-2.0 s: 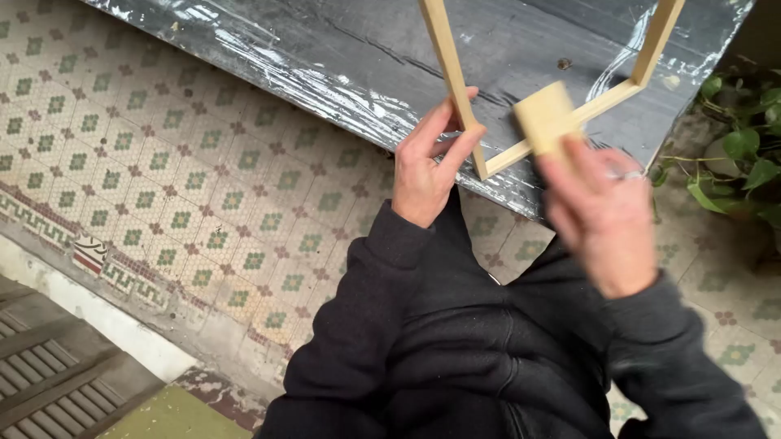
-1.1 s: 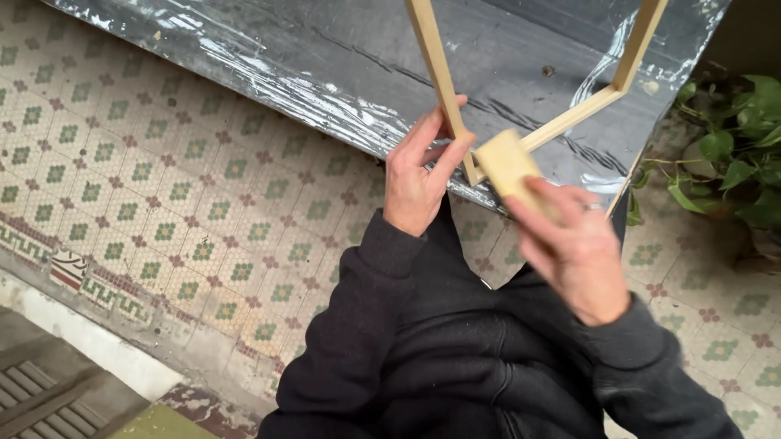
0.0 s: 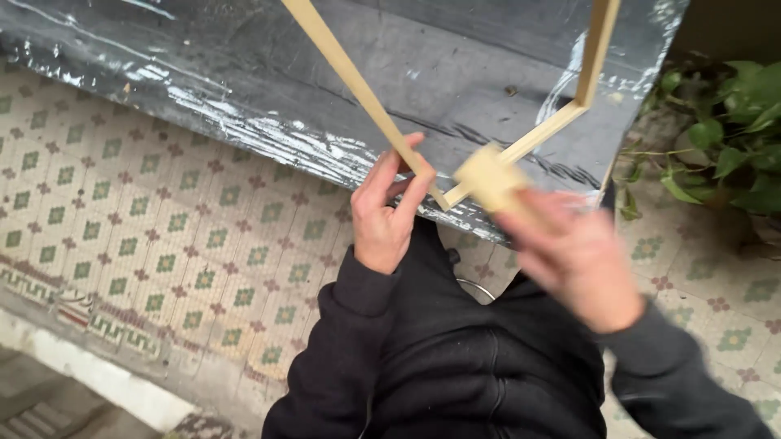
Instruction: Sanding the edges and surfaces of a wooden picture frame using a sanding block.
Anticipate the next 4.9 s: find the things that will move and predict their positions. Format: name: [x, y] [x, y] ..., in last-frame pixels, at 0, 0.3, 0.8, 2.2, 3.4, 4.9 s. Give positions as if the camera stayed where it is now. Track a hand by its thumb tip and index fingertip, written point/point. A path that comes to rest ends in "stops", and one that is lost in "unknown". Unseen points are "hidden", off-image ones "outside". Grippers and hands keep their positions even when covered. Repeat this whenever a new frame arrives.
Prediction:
wooden picture frame: [531, 141] [540, 132] [528, 140] [544, 153] [542, 171] [545, 169]
wooden sanding block: [508, 195] [513, 187] [608, 243] [459, 172] [474, 192] [472, 184]
left hand: [427, 172]/[415, 137] [433, 174]/[420, 144] [433, 194]/[417, 158] [429, 232]/[414, 206] [428, 232]/[422, 207] [429, 233]/[424, 208]
right hand: [530, 258]/[501, 218] [536, 253]/[508, 207] [611, 274]/[612, 256] [471, 230]/[456, 200] [481, 264]/[461, 226] [472, 249]/[462, 220]

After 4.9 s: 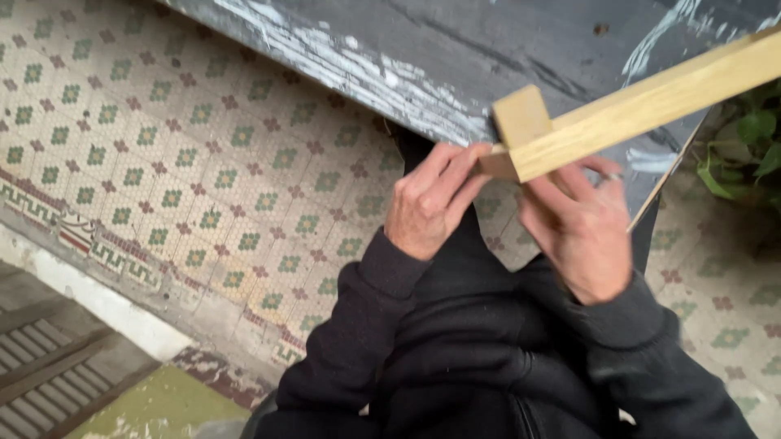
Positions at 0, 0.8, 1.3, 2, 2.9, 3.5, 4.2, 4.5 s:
wooden sanding block: [531, 132] [509, 144] [508, 146] [535, 141] [548, 117] [551, 110] [558, 126] [605, 103]
right hand: [518, 205]/[514, 170] [521, 225]/[512, 184] [521, 229]/[512, 189] [529, 222]/[516, 179] [549, 206]/[541, 167] [555, 192]/[549, 155] [579, 195]/[570, 154] [612, 185]/[602, 143]

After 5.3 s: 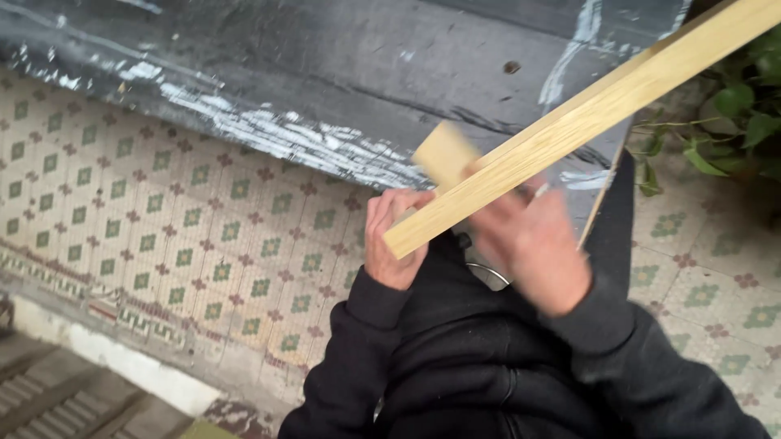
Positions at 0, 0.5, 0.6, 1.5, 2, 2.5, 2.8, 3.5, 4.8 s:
wooden picture frame: [567, 128] [574, 124] [558, 133] [564, 128] [563, 129] [553, 134] [559, 132] [553, 125] [552, 122]
wooden sanding block: [456, 165] [550, 121] [506, 132] [596, 83] [548, 153] [555, 97] [594, 69] [601, 130] [619, 55]
right hand: [492, 232]/[472, 192] [561, 210]/[539, 162] [525, 216]/[505, 176] [590, 176]/[574, 141] [578, 202]/[565, 161] [575, 169]/[562, 132] [597, 164]/[587, 127] [619, 185]/[610, 140] [618, 155]/[608, 104]

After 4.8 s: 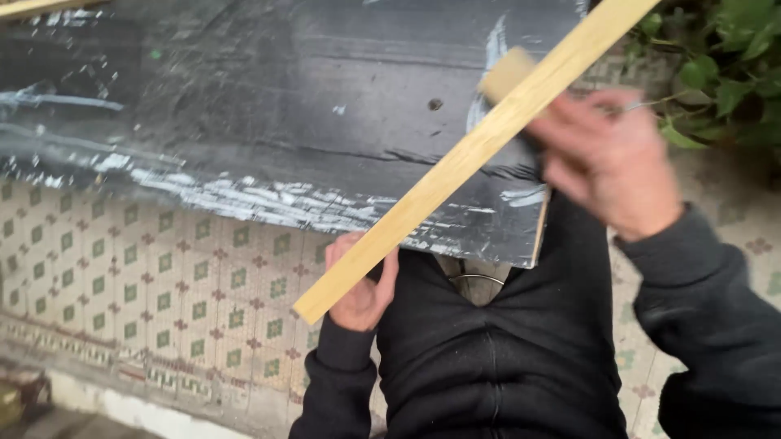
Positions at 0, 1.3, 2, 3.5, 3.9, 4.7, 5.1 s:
wooden picture frame: [476, 149] [455, 168] [443, 170] [435, 166] [421, 179] [424, 176] [426, 175]
wooden sanding block: [515, 83] [557, 96] [522, 84] [434, 199] [414, 209] [415, 235] [401, 256]
left hand: [390, 251]/[374, 238] [363, 246]/[356, 232] [363, 244]/[357, 230] [357, 245]/[333, 205] [358, 244]/[338, 209] [362, 244]/[339, 203] [362, 238]/[344, 203]
right hand: [539, 171]/[515, 129] [563, 156]/[549, 122] [535, 160]/[515, 122] [456, 245]/[428, 223] [424, 260]/[399, 232] [413, 272]/[395, 247] [407, 288]/[386, 259]

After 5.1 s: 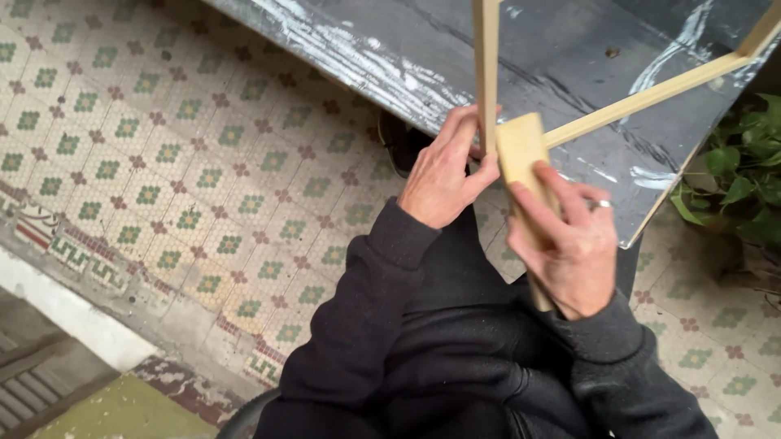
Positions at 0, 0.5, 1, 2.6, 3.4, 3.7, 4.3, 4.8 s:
wooden picture frame: [625, 107] [626, 103] [626, 104] [629, 116] outside outside [689, 60] [710, 58]
wooden sanding block: [531, 185] [561, 165] [535, 166] hidden [694, 142] [602, 202] [587, 154] [584, 159]
left hand: [498, 151]/[494, 108] [501, 153]/[488, 92] [502, 157]/[488, 94] [501, 167]/[500, 141] outside outside [542, 150]/[534, 123] [545, 149]/[538, 121]
right hand: [513, 222]/[518, 182] [531, 214]/[540, 175] [519, 213]/[526, 173] unknown

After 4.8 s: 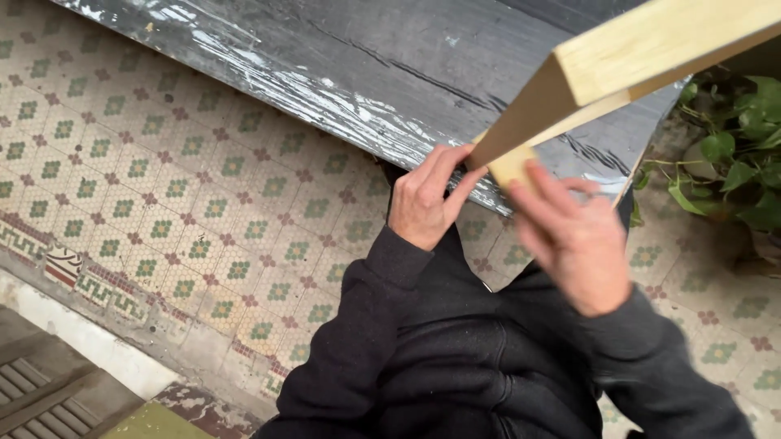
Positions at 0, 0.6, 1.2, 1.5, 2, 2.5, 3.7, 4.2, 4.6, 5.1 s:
wooden picture frame: [610, 79] [610, 81] [603, 82] [598, 82] [587, 95] [562, 88] [562, 85] [553, 76] [547, 85] [541, 85]
wooden sanding block: [520, 176] [545, 166] [551, 146] [562, 143] [588, 147] [540, 161] [558, 154] [593, 116] [582, 144] [574, 138]
right hand: [519, 214]/[513, 173] [530, 221]/[521, 180] [546, 201]/[539, 155] [561, 191]/[560, 151] [561, 205]/[560, 172] [564, 197]/[561, 157] [581, 193]/[575, 150] [593, 179]/[596, 143] [590, 186]/[588, 150] [599, 173]/[595, 142]

